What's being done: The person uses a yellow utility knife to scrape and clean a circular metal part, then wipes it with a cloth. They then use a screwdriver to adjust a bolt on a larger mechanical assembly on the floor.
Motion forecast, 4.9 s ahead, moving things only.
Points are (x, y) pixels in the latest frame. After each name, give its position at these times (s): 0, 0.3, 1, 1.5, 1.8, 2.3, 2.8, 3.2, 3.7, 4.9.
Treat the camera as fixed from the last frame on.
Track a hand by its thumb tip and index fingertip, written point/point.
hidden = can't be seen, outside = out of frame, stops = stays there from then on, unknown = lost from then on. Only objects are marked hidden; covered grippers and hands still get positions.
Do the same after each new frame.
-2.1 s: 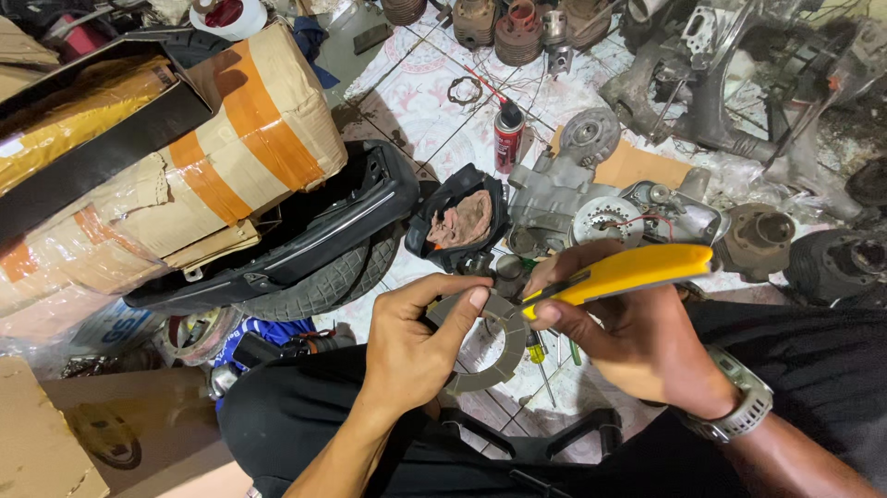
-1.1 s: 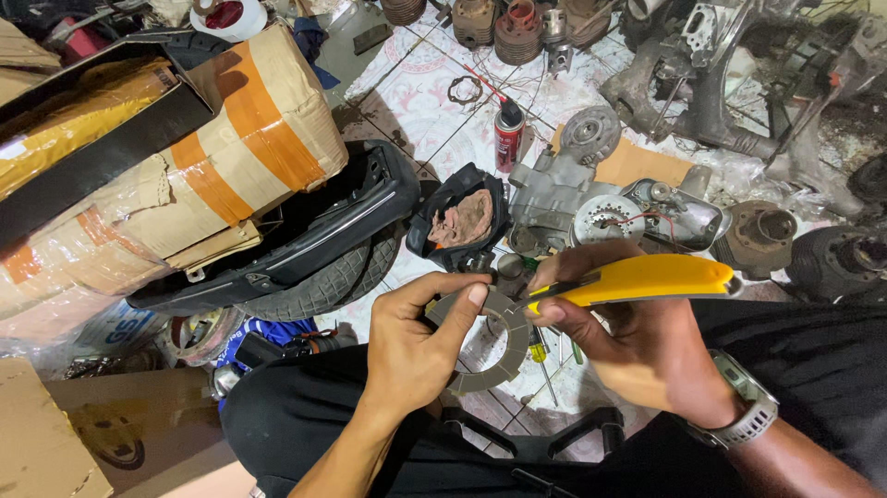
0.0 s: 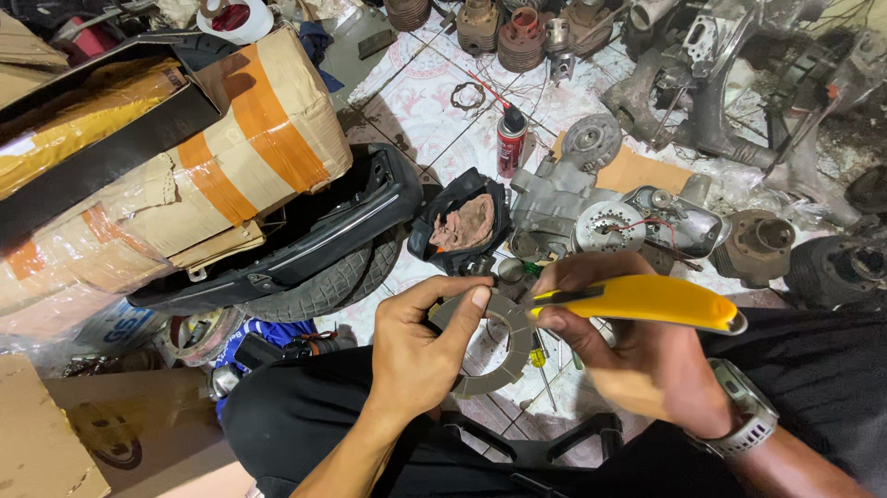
yellow utility knife: (632, 297) (625, 304) (624, 313) (632, 318) (628, 315) (638, 306) (637, 322) (636, 324) (638, 319) (634, 327)
right hand: (550, 320)/(571, 280) (544, 323)/(561, 287) (546, 334)/(561, 295) (550, 331)/(572, 296) (549, 330)/(565, 295) (559, 332)/(571, 287) (557, 341)/(573, 306) (551, 336)/(570, 306) (553, 331)/(572, 296) (542, 338)/(568, 305)

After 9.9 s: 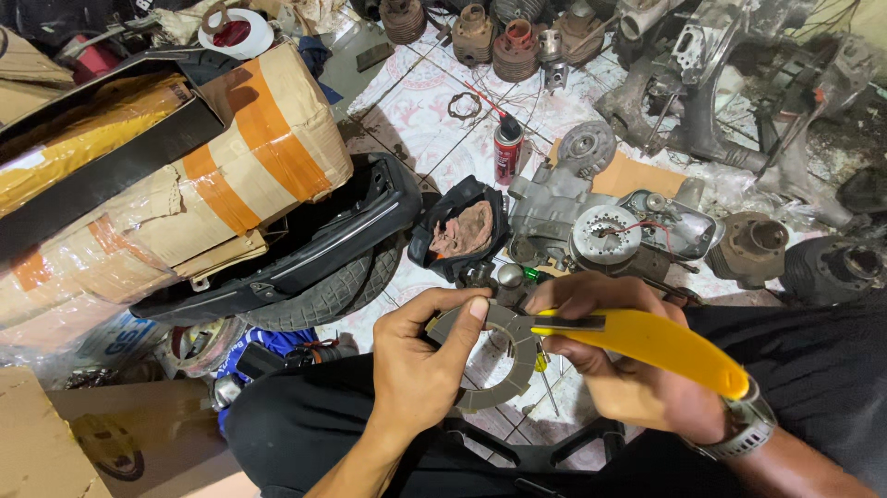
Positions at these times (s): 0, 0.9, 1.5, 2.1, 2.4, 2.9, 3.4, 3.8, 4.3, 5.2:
yellow utility knife: (638, 336) (638, 341) (634, 354) (637, 341) (690, 299) (670, 300) (634, 317) (629, 316) (626, 315) (617, 343)
left hand: (479, 304)/(488, 295) (478, 305)/(487, 296) (478, 306)/(487, 298) (479, 305)/(487, 297) (477, 306)/(486, 297) (469, 309)/(476, 300) (455, 305)/(462, 299) (461, 310)/(468, 301) stops
right hand: (551, 342)/(573, 310) (556, 352)/(569, 318) (587, 361)/(563, 325) (546, 347)/(565, 317) (589, 319)/(608, 284) (562, 307)/(599, 273) (540, 330)/(551, 299) (538, 329)/(544, 304) (537, 326)/(544, 298) (525, 345)/(538, 324)

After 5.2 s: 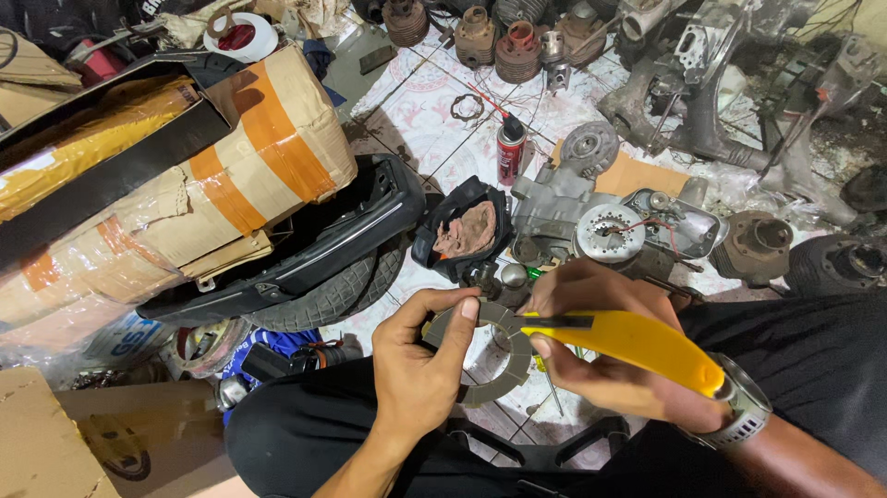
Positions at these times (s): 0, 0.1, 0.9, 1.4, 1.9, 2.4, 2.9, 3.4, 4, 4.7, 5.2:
yellow utility knife: (624, 336) (618, 341) (610, 345) (605, 342) (612, 316) (612, 299) (610, 309) (620, 304) (618, 319) (613, 325) (619, 318)

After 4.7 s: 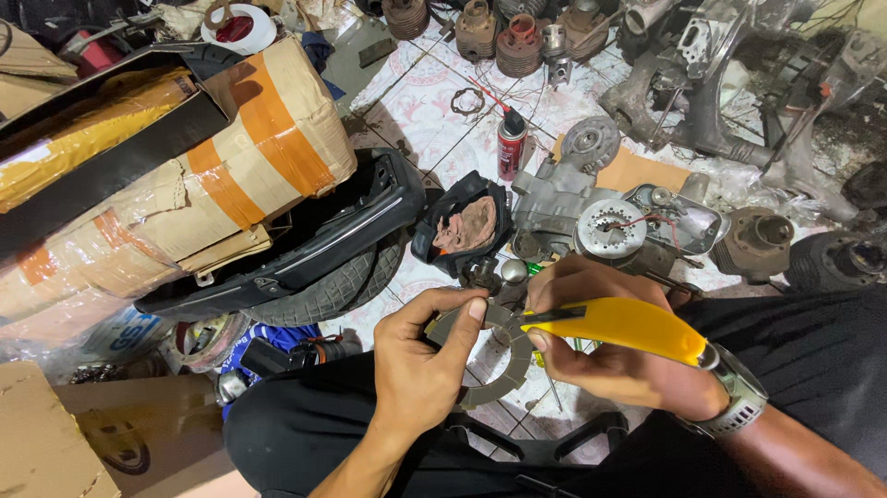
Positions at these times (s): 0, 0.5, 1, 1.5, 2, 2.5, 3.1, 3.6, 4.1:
yellow utility knife: (617, 321) (624, 314) (631, 311) (607, 325) (688, 291) (764, 332) (853, 299) (657, 328) (608, 316)
ring-shaped metal clutch plate: (478, 354) (479, 353) (481, 353) (483, 355) (509, 356) (621, 389) (612, 341) (513, 302) (496, 293)
left hand: (479, 305)/(485, 297) (479, 305)/(485, 296) (478, 305)/(484, 296) (482, 307)/(488, 298) (472, 309)/(477, 295) (603, 329)/(590, 313) (576, 297)/(579, 319) (487, 271)/(496, 284) (474, 266)/(485, 283)
right hand: (530, 336)/(540, 307) (538, 333)/(542, 306) (541, 328)/(549, 300) (524, 350)/(527, 324) (626, 273)/(614, 244) (695, 349)/(680, 292) (785, 273)/(765, 201) (562, 298)/(585, 259) (534, 289)/(534, 260)

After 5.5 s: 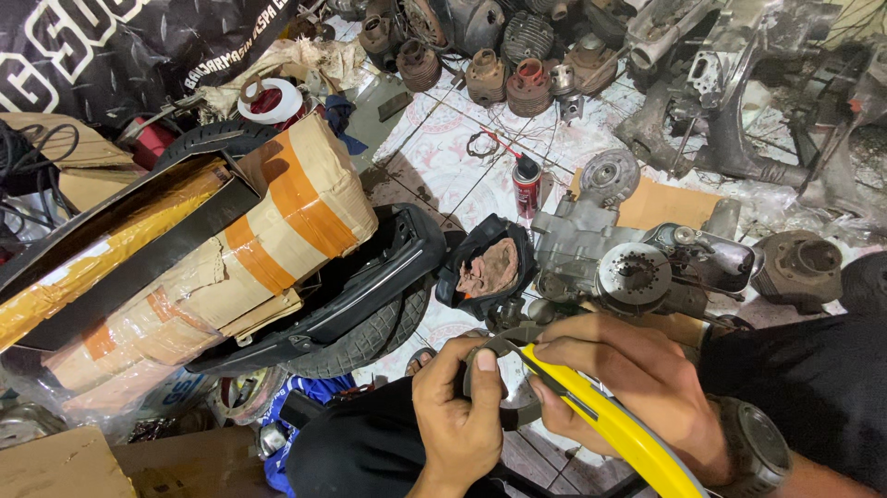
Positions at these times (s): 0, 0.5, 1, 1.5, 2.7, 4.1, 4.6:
yellow utility knife: (610, 419) (610, 414) (610, 418) (611, 420) (632, 415) (609, 418) (612, 414)
left hand: (486, 356)/(498, 361) (488, 356)/(499, 361) (488, 356)/(499, 361) (488, 354)/(498, 360) (464, 343)/(475, 382) (463, 348)/(488, 351) (461, 351)/(488, 351)

